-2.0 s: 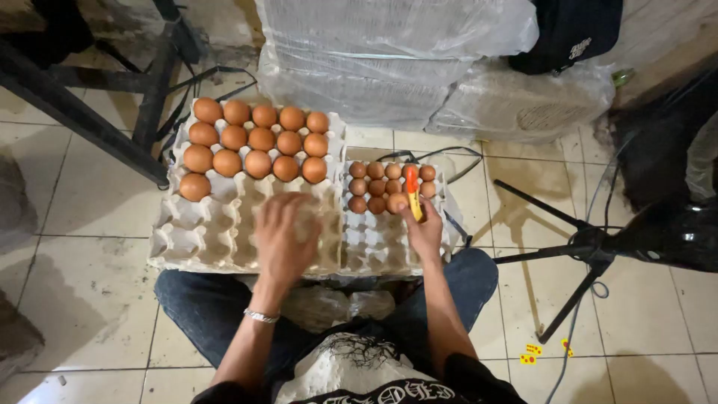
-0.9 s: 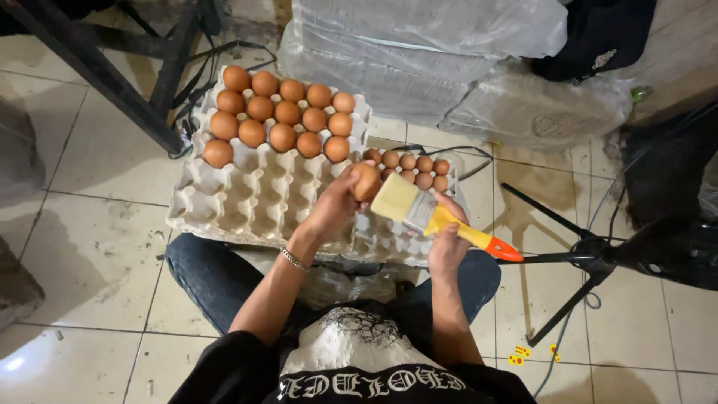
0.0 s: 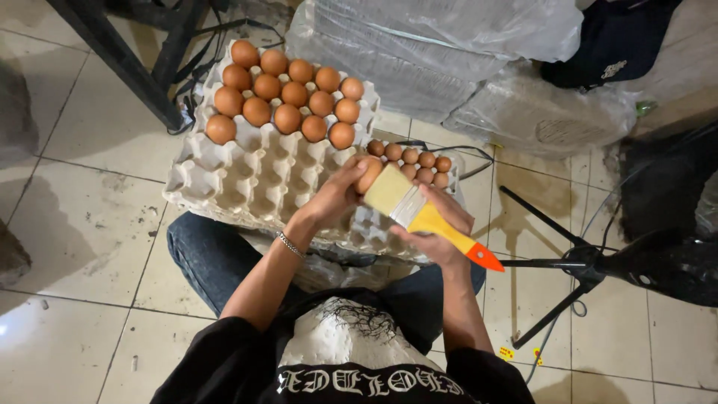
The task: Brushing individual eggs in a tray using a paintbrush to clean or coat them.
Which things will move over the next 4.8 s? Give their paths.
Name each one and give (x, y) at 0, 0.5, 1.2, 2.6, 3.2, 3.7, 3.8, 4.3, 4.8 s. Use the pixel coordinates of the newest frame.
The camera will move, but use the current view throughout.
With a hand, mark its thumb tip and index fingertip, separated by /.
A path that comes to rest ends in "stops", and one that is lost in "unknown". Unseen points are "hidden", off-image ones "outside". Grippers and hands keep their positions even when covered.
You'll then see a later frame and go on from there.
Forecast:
yellow paintbrush with orange tip: (429, 218) (425, 225) (422, 222) (429, 220) (446, 193) (446, 193) (446, 192) (437, 197) (433, 198)
left hand: (365, 164)/(378, 156) (365, 165)/(375, 156) (362, 163)/(371, 154) (362, 167)/(374, 154) (368, 171)/(381, 157) (376, 189)/(375, 158) (373, 186)/(374, 163) (383, 198)/(374, 155) (387, 205)/(378, 167)
right hand: (392, 224)/(421, 188) (381, 236)/(404, 207) (377, 229)/(401, 200) (386, 236)/(403, 205) (413, 193)/(432, 173) (432, 190)/(435, 179) (431, 189)/(433, 179) (424, 190)/(426, 186) (452, 191)/(432, 204)

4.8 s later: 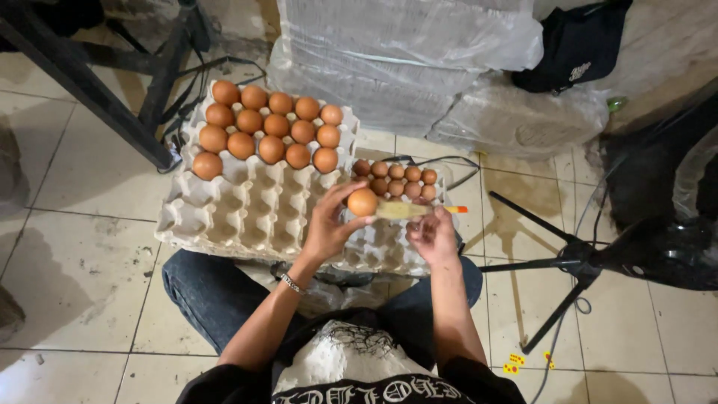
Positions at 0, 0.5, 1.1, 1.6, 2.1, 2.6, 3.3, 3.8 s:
yellow paintbrush with orange tip: (420, 210) (434, 208) (442, 210) (442, 206) (441, 203) (440, 200) (441, 206) (425, 220)
brown egg: (361, 202) (364, 208) (363, 209) (364, 210) (368, 215) (369, 212) (357, 201) (356, 202)
left hand: (374, 221)/(362, 185) (377, 227)/(365, 191) (378, 229)/(365, 193) (377, 229)/(368, 193) (381, 234)/(375, 198) (379, 231)/(375, 191) (358, 209)/(359, 173) (352, 191)/(363, 180)
right hand: (438, 201)/(420, 215) (411, 207)/(417, 195) (411, 216)/(423, 197) (416, 216)/(422, 197) (427, 208)/(424, 197) (417, 201)/(420, 189) (415, 212)/(424, 191) (392, 219)/(413, 198)

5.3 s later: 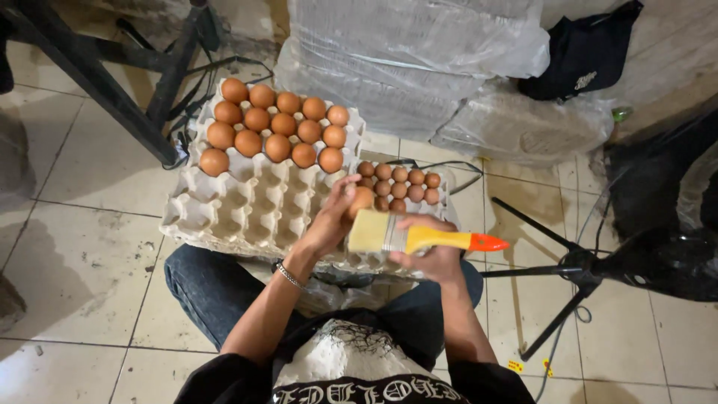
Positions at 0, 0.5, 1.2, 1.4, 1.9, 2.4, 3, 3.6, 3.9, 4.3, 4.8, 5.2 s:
yellow paintbrush with orange tip: (422, 238) (420, 228) (421, 220) (419, 232) (434, 213) (434, 214) (432, 213) (430, 214) (436, 212) (420, 228) (414, 232) (386, 247)
brown egg: (359, 202) (351, 199) (355, 198) (357, 199) (359, 206) (360, 204) (358, 208) (367, 213) (372, 214) (351, 198) (345, 200) (343, 198)
left hand: (348, 190)/(354, 176) (351, 197)/(357, 182) (348, 192)/(356, 181) (347, 190)/(361, 181) (363, 213)/(364, 185) (364, 216)/(360, 187) (372, 226)/(358, 191) (381, 233)/(369, 195) (383, 235)/(375, 196) (345, 195)/(354, 177) (343, 194)/(354, 180) (335, 192)/(349, 180)
right hand: (382, 256)/(395, 224) (382, 238)/(398, 214) (386, 238)/(401, 212) (386, 246)/(398, 219) (421, 211)/(423, 202) (416, 212)/(417, 201) (414, 209)/(419, 198) (424, 209)/(421, 212) (413, 210)/(417, 202) (388, 235)/(409, 208) (379, 237)/(399, 217) (353, 254)/(372, 230)

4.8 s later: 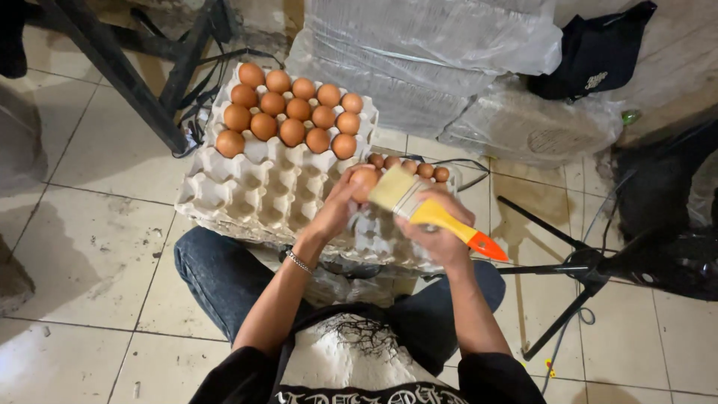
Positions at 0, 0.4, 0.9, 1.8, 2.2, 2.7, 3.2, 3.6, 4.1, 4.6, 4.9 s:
yellow paintbrush with orange tip: (432, 213) (405, 225) (422, 220) (438, 225) (418, 204) (419, 199) (418, 203) (430, 189) (433, 182) (438, 175) (431, 179)
left hand: (361, 176)/(371, 164) (353, 174)/(366, 164) (350, 179)/(356, 164) (346, 178)/(350, 164) (351, 177)/(353, 161) (349, 174)/(353, 161) (349, 173)/(353, 159) (346, 170)/(357, 160) (360, 178)/(355, 156) (386, 193)/(367, 158) (387, 196)/(370, 161)
right hand: (397, 217)/(418, 197) (371, 231)/(391, 207) (387, 226)/(406, 204) (400, 234)/(420, 209) (382, 203)/(405, 185) (387, 197)/(406, 181) (382, 221)/(397, 190) (398, 192)/(417, 170) (405, 187)/(411, 172) (425, 175)/(424, 166) (439, 168)/(426, 163)

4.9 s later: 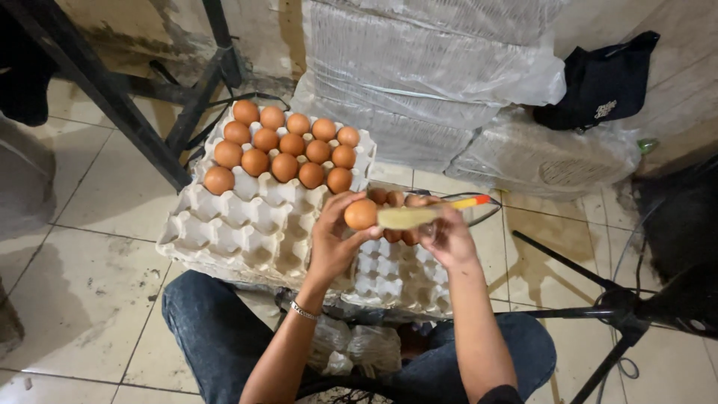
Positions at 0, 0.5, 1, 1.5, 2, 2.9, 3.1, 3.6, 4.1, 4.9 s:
yellow paintbrush with orange tip: (431, 212) (440, 207) (443, 208) (437, 211) (434, 213) (424, 251) (422, 245) (423, 246) (425, 239) (419, 230)
brown egg: (361, 214) (368, 214) (370, 214) (370, 218) (365, 218) (349, 213) (353, 215) (347, 208) stops
left hand: (380, 232)/(360, 194) (386, 233)/(368, 194) (386, 233)/(369, 194) (387, 238)/(371, 197) (382, 236)/(367, 197) (356, 214)/(349, 190) (343, 204)/(359, 192) (355, 210)/(345, 188) (354, 210)/(347, 188) (332, 201)/(343, 184)
right hand: (439, 199)/(425, 194) (423, 205)/(421, 197) (416, 209)/(423, 196) (428, 207)/(419, 199) (438, 203)/(420, 196) (381, 280)/(392, 245) (382, 269)/(395, 236) (382, 275)/(393, 242) (387, 260)/(400, 230) (374, 238)/(397, 206)

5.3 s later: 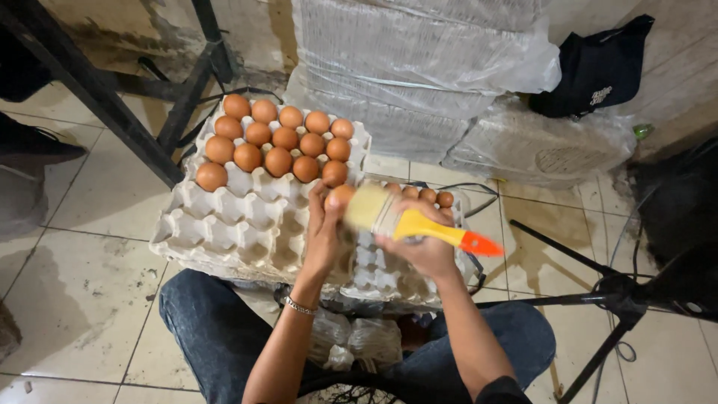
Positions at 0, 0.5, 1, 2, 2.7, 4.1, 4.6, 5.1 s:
yellow paintbrush with orange tip: (416, 223) (416, 219) (416, 222) (427, 212) (419, 208) (418, 214) (435, 217) (426, 212)
brown egg: (341, 200) (341, 198) (339, 199) (346, 205) (347, 207) (292, 194) (238, 183) (242, 183)
left hand: (332, 197)/(329, 178) (323, 197)/(325, 181) (324, 196)/(325, 180) (354, 209)/(335, 184) (366, 220)/(345, 185) (315, 203)/(283, 176) (260, 189)/(231, 173) (262, 192)/(231, 173)
right hand: (376, 240)/(395, 210) (377, 230)/(397, 204) (369, 232)/(391, 205) (423, 213)/(416, 202) (421, 196)/(417, 189) (405, 217)/(402, 203) (460, 188)/(429, 207) (406, 208)/(415, 205)

